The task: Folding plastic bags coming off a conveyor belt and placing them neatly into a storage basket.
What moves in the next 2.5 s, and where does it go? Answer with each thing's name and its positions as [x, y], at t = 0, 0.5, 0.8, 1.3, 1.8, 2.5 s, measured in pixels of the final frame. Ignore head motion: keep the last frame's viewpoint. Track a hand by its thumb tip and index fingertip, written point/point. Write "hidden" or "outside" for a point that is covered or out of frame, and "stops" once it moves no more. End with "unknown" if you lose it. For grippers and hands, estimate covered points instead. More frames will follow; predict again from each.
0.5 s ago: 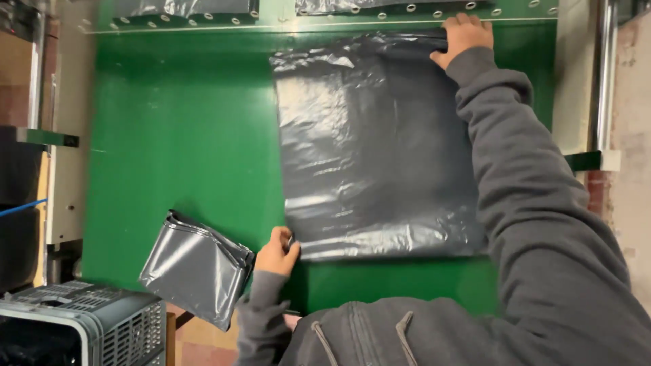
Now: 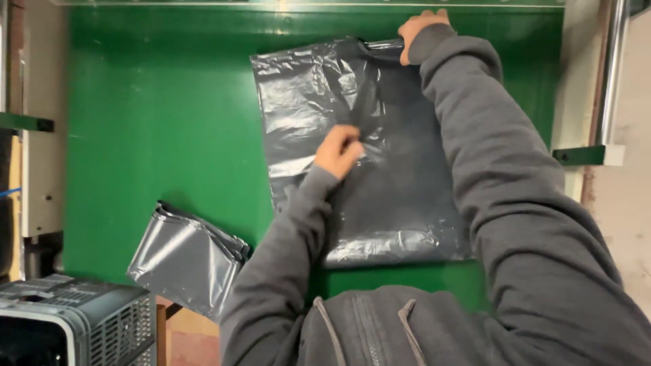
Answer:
dark gray plastic bag: [364, 153] [363, 205] [363, 216] [391, 241] [428, 222] [207, 272]
left hand: [354, 148]/[354, 134] [233, 158]/[275, 154] [286, 220]/[264, 202] [378, 297]/[377, 286] [381, 209]/[361, 204] [137, 307]/[118, 298]
right hand: [410, 58]/[412, 41] [426, 245]/[421, 243] [426, 268]/[416, 255] [381, 309]/[373, 298] [464, 257]/[458, 250] [287, 271]/[292, 257]

